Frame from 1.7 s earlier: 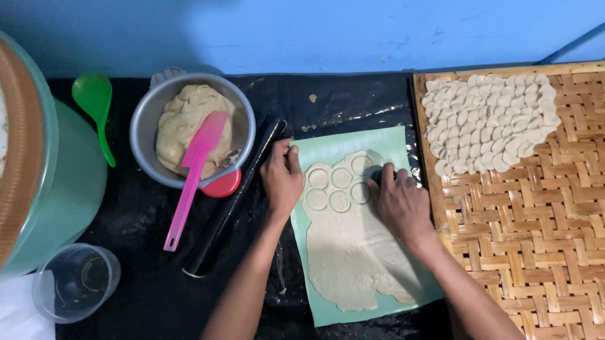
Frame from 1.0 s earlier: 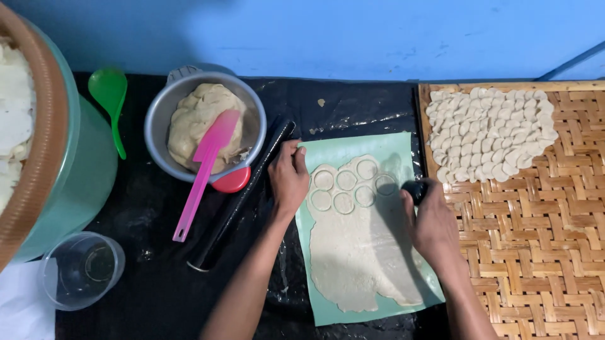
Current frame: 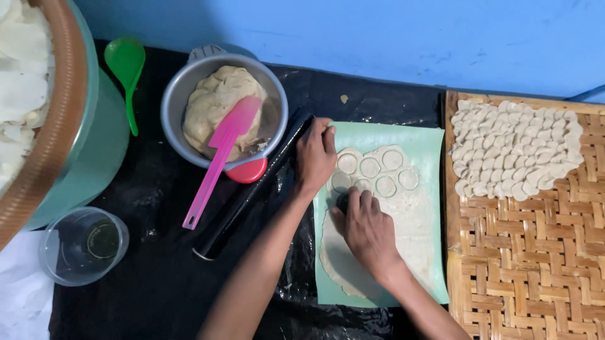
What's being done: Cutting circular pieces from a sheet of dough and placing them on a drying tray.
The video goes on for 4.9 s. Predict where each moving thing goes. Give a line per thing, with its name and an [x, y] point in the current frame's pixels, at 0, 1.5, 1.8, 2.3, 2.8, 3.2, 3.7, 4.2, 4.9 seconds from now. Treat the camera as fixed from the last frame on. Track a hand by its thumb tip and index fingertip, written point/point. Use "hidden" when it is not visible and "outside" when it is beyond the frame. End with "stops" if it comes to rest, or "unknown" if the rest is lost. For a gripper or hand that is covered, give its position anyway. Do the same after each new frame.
small black round cutter: [345, 202] [335, 223] [335, 221] [340, 222] [371, 220] [362, 224] [363, 223] [384, 219] [382, 209]
right hand: [332, 210]/[353, 197] [324, 231]/[346, 216] [326, 232]/[340, 213] [331, 229]/[348, 217] [359, 229]/[380, 211] [351, 232]/[372, 220] [350, 229]/[374, 219] [373, 226]/[393, 212] [371, 212]/[394, 211]

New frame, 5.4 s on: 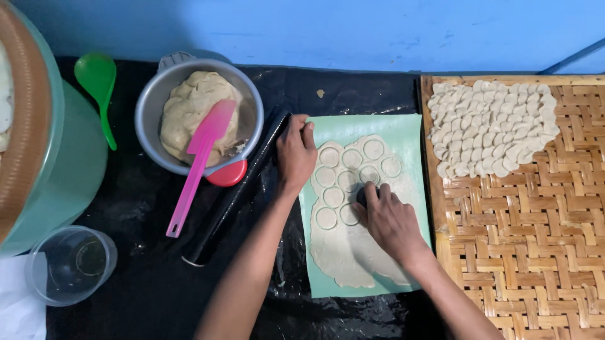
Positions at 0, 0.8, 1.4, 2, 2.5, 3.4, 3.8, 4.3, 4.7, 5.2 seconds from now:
small black round cutter: [364, 195] [390, 189] [387, 186] [437, 208] [419, 213] [318, 221] [317, 220] [344, 217] [367, 218] [344, 206]
light green plastic mat: [365, 205] [365, 205] [366, 205] [366, 212] [369, 194] [363, 184] [363, 185] [375, 186] [368, 176] [366, 174]
rolled dough sheet: [362, 211] [363, 211] [362, 211] [363, 217] [364, 201] [359, 195] [359, 196] [372, 192] [364, 184] [362, 184]
left hand: [310, 125]/[308, 120] [310, 124]/[309, 119] [311, 124]/[308, 119] [313, 131]/[312, 119] [320, 122]/[318, 120] [309, 117]/[308, 114] [308, 118]/[308, 114] [311, 122]/[317, 103] [309, 115]/[311, 101] [306, 117]/[309, 104]
right hand: [352, 206]/[370, 192] [380, 195]/[401, 179] [377, 190]/[398, 188] [430, 207]/[446, 204] [409, 214]/[430, 203] [308, 231]/[327, 211] [309, 229]/[326, 209] [336, 222]/[354, 208] [357, 226]/[377, 207] [336, 216]/[352, 197]

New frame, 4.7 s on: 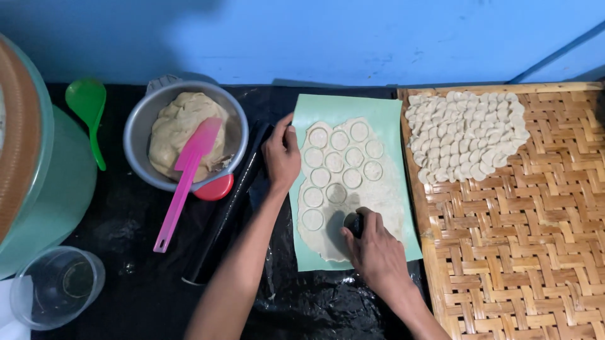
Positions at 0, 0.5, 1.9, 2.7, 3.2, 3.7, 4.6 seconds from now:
small black round cutter: [354, 223] [331, 213] [320, 240] [320, 239] [360, 226] [352, 206] [379, 194]
right hand: [344, 231]/[363, 212] [323, 223]/[338, 203] [313, 251]/[329, 230] [314, 250]/[327, 227] [348, 235]/[367, 214] [341, 213]/[361, 205] [368, 198]/[388, 183]

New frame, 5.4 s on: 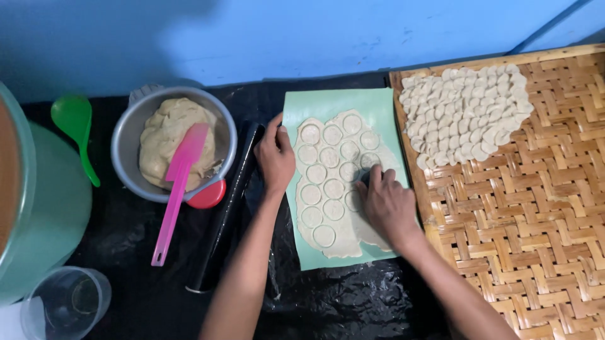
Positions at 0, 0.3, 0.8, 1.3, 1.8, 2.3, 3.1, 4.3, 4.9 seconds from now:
small black round cutter: [366, 178] [370, 179] [402, 194] [386, 176] [379, 176] [402, 182] [383, 194] [372, 213] [360, 208]
light green plastic mat: [347, 177] [350, 180] [335, 186] [337, 187] [336, 186] [337, 186] [336, 185] [329, 185] [329, 184]
rolled dough sheet: [345, 184] [347, 185] [335, 192] [337, 193] [336, 194] [338, 192] [336, 192] stops
left hand: [282, 127]/[284, 114] [290, 152]/[281, 123] [270, 181]/[270, 155] [272, 186]/[269, 160] [272, 187]/[270, 160] [273, 186]/[269, 159] [273, 187]/[269, 160] [265, 185]/[260, 158] [266, 187]/[261, 159]
right hand: [357, 182]/[378, 178] [361, 185]/[381, 180] [392, 195]/[414, 184] [377, 185]/[394, 169] [369, 183]/[388, 175] [393, 185]/[414, 173] [371, 198]/[392, 195] [360, 221]/[382, 200] [350, 217]/[369, 204]

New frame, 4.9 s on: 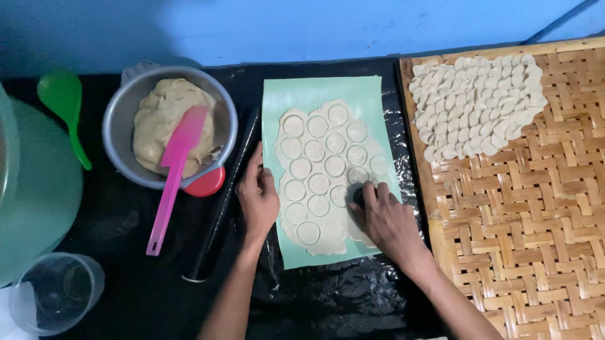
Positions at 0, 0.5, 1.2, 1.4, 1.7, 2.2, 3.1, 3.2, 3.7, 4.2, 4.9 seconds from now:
small black round cutter: [360, 196] [379, 214] [349, 221] [334, 210] [325, 206] [324, 203] [349, 198] [348, 197] [348, 198] [397, 204] [380, 195]
light green plastic mat: [330, 171] [332, 172] [330, 155] stops
rolled dough sheet: [332, 178] [334, 177] [332, 161] stops
left hand: [264, 172]/[260, 143] [266, 172]/[261, 143] [273, 167]/[253, 140] [275, 166]/[253, 138] [276, 168]/[252, 139] [276, 168]/[252, 140] [277, 171]/[254, 141] stops
right hand: [350, 206]/[370, 193] [371, 220]/[391, 211] [340, 230]/[358, 212] [325, 222]/[343, 199] [316, 216]/[331, 198] [316, 211]/[333, 193] [336, 206]/[355, 187] [339, 203]/[361, 193] [342, 205]/[359, 190] [387, 212]/[409, 190] [369, 198]/[393, 197]

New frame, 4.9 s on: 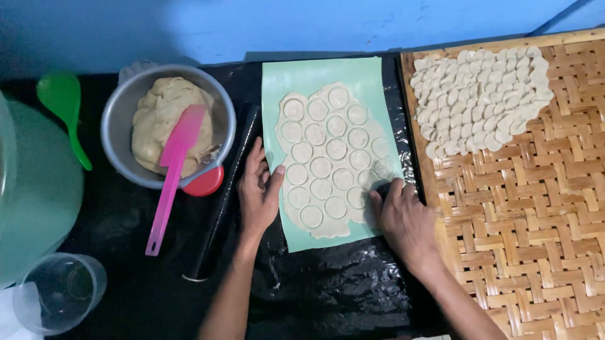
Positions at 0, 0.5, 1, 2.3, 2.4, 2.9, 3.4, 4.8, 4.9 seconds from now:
small black round cutter: [383, 191] [383, 193] [402, 201] [374, 212] [379, 207] [342, 177] [338, 173] [317, 165] [315, 165]
right hand: [371, 194]/[396, 192] [372, 201]/[392, 191] [392, 204]/[415, 191] [368, 219]/[386, 202] [369, 216]/[389, 206] [335, 188]/[354, 172] [328, 182]/[350, 173] [310, 178]/[327, 155] [309, 178]/[324, 155]

